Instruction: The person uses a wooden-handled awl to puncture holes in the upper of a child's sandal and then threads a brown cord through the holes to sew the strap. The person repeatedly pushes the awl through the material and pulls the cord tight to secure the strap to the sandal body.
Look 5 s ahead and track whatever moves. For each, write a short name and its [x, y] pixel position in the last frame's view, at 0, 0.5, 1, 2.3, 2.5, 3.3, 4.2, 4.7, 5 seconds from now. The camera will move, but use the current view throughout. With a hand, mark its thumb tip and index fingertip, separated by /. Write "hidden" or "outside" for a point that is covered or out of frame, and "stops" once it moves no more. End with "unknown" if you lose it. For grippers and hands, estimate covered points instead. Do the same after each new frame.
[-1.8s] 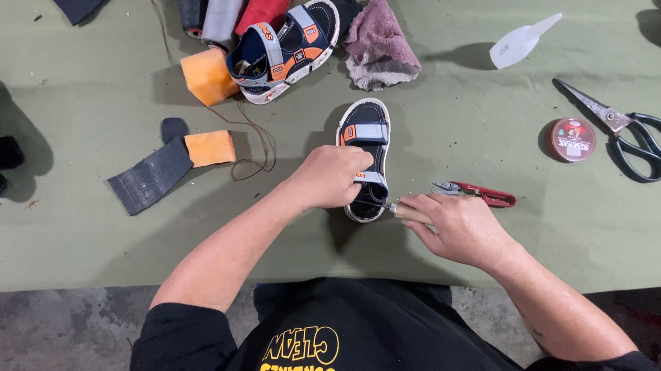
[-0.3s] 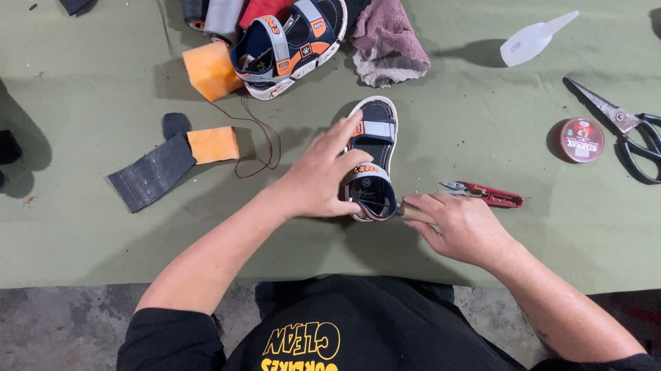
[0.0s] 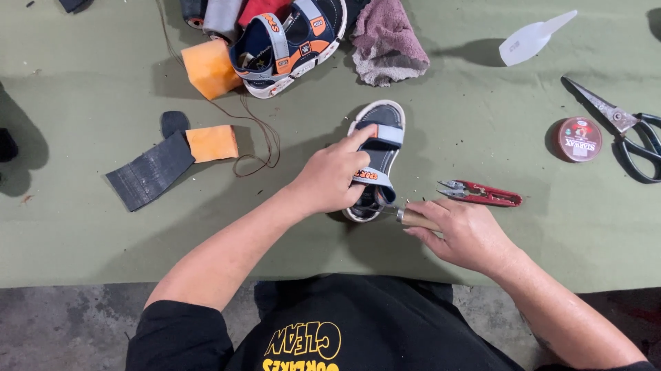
wooden-handled awl: [412, 217] [403, 214] [398, 213] [406, 215] [408, 217] [388, 217] stops
left hand: [360, 184]/[355, 173] [352, 179]/[351, 174] [354, 181]/[352, 174] [354, 206]/[365, 143] [365, 203]/[366, 156] [358, 162]/[356, 158] [359, 167]/[355, 159] [316, 188]/[365, 146] [324, 210]/[372, 143]
right hand: [412, 230]/[409, 207] [400, 226]/[400, 203] [395, 224]/[393, 199] [402, 224]/[401, 202] [403, 225]/[402, 203] [391, 226]/[384, 205] stops

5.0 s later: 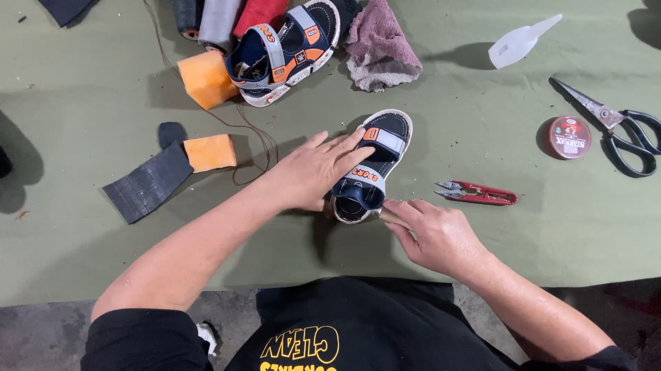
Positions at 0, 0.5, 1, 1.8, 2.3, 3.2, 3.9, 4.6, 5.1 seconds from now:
wooden-handled awl: [393, 217] [386, 209] [387, 209] [392, 208] [392, 213] [403, 219] [405, 217] [417, 219] [418, 220]
left hand: [326, 215]/[371, 147] [337, 232]/[368, 152] [339, 233]/[371, 154] [340, 232]/[369, 152] [355, 233]/[375, 146] [356, 239]/[349, 181] [357, 242]/[353, 186] [346, 227]/[335, 227] [341, 209]/[342, 210]
right hand: [391, 225]/[387, 207] [386, 216]/[386, 203] [381, 217]/[383, 204] [382, 214]/[381, 201] [387, 218]/[385, 200] [399, 225]/[390, 211] [398, 222]/[392, 211] [410, 227]/[404, 212] [412, 228]/[405, 212]

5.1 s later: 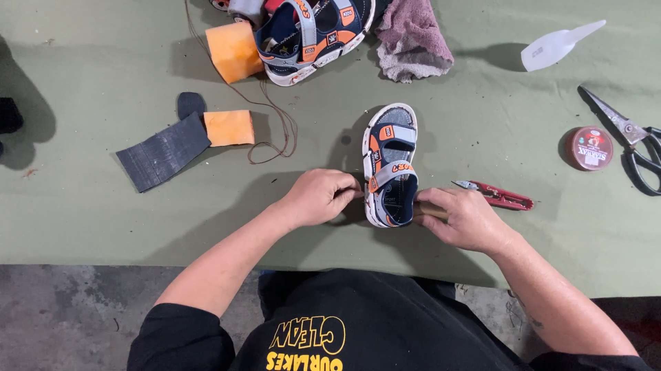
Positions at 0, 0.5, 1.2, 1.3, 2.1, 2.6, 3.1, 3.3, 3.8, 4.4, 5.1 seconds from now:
child's navy and orange sandal: [390, 165] [391, 163] [378, 146] [374, 141] [375, 124] [381, 141] [380, 140] [378, 137] [382, 143] [408, 144] [410, 151]
wooden-handled awl: [430, 211] [425, 213] [374, 199] [369, 195] [356, 179] [361, 192] [364, 189] [366, 190] [382, 202] [425, 222] [426, 224]
left hand: [354, 192]/[355, 194] [344, 184]/[345, 189] [325, 171]/[317, 153] [328, 171]/[315, 149] [326, 144]/[323, 136] [332, 155]/[325, 150] [329, 149]/[324, 152] [330, 155]/[323, 147] [329, 160]/[327, 160] [376, 190]/[381, 168] [376, 175]/[379, 183]
right hand: [423, 218]/[417, 202] [415, 220]/[412, 206] [370, 204]/[372, 191] [368, 198]/[366, 186] [359, 178]/[356, 167] [359, 196]/[351, 194] [361, 199]/[361, 180] [363, 200]/[366, 171] [385, 210]/[374, 181] [423, 232]/[412, 202] [421, 233]/[415, 203]

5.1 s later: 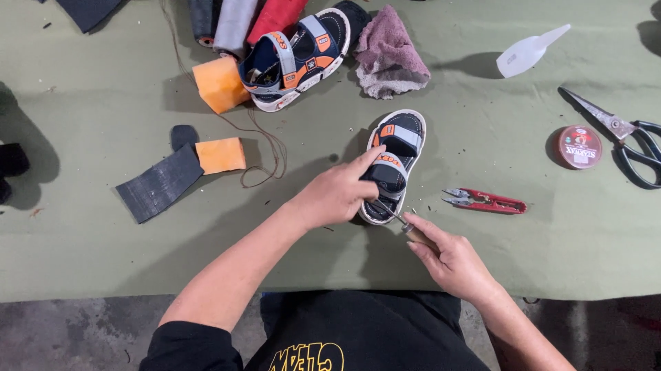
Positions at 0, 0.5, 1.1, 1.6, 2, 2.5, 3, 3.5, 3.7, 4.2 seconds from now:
left hand: [363, 190]/[367, 198] [359, 192]/[370, 192] [370, 209]/[376, 202] [372, 205]/[377, 201] [375, 202]/[378, 202] [373, 201]/[376, 204] [373, 201]/[368, 203] [361, 200]/[365, 208] [364, 202]/[369, 206] [369, 204]/[366, 213]
right hand: [412, 245]/[404, 216] [415, 252]/[409, 224] [412, 251]/[410, 222] [414, 250]/[411, 221] [417, 248]/[414, 219] [416, 251]/[415, 222] [418, 245]/[415, 218] [420, 247]/[408, 226] [421, 250]/[413, 225] [420, 249]/[414, 225]

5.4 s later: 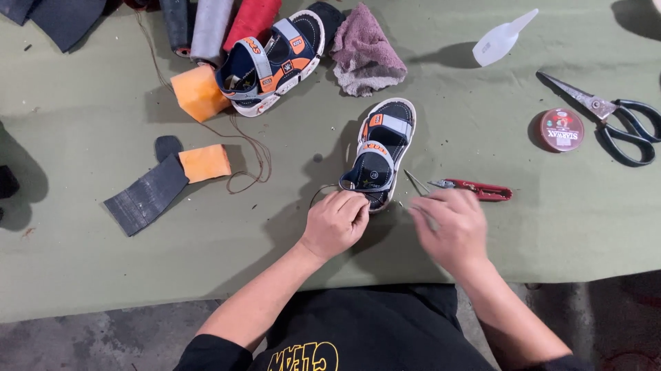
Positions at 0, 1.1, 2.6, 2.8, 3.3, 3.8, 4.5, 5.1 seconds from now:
child's navy and orange sandal: [381, 153] [382, 144] [385, 142] [386, 141] [387, 141] [392, 170] [383, 191] [384, 195]
wooden-handled awl: [423, 193] [454, 206] stops
short brown cord: [322, 188] [365, 187] [362, 187] [361, 187] [366, 192] [380, 225] [312, 222] [313, 224]
left hand: [362, 202]/[365, 206] [359, 196]/[360, 200] [359, 195]/[360, 199] [358, 195]/[360, 201] [356, 190]/[354, 191] [382, 224]/[380, 207] [375, 223]/[379, 224] [381, 237]/[381, 236]
right hand: [411, 211]/[413, 202] [373, 189]/[370, 189] [369, 190]/[359, 189] [370, 190]/[361, 191] [377, 186]/[372, 191] [384, 224]/[385, 231] [396, 238]/[393, 241] [395, 237]/[395, 248]

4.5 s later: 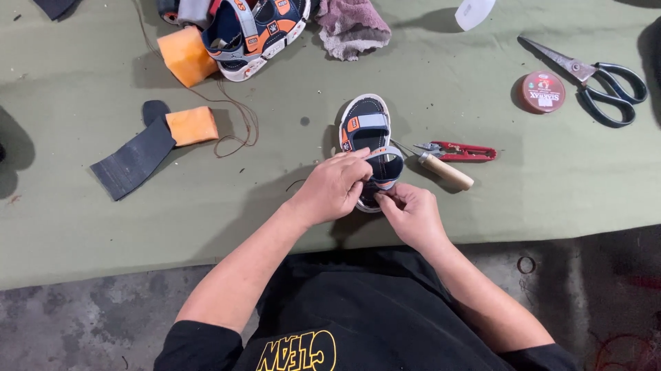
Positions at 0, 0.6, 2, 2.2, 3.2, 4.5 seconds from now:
short brown cord: [299, 181] [299, 182] [303, 174] [304, 174] [300, 165] [352, 184]
left hand: [361, 181]/[364, 181] [366, 192]/[366, 193] [369, 193]/[365, 193] [370, 193]/[366, 192] [343, 190]/[344, 191] [346, 190]/[348, 189]
right hand: [381, 197]/[379, 200] [381, 194]/[381, 205] [409, 191]/[405, 191] [404, 194]/[400, 193] [359, 195]/[358, 187] [350, 194]/[353, 186]

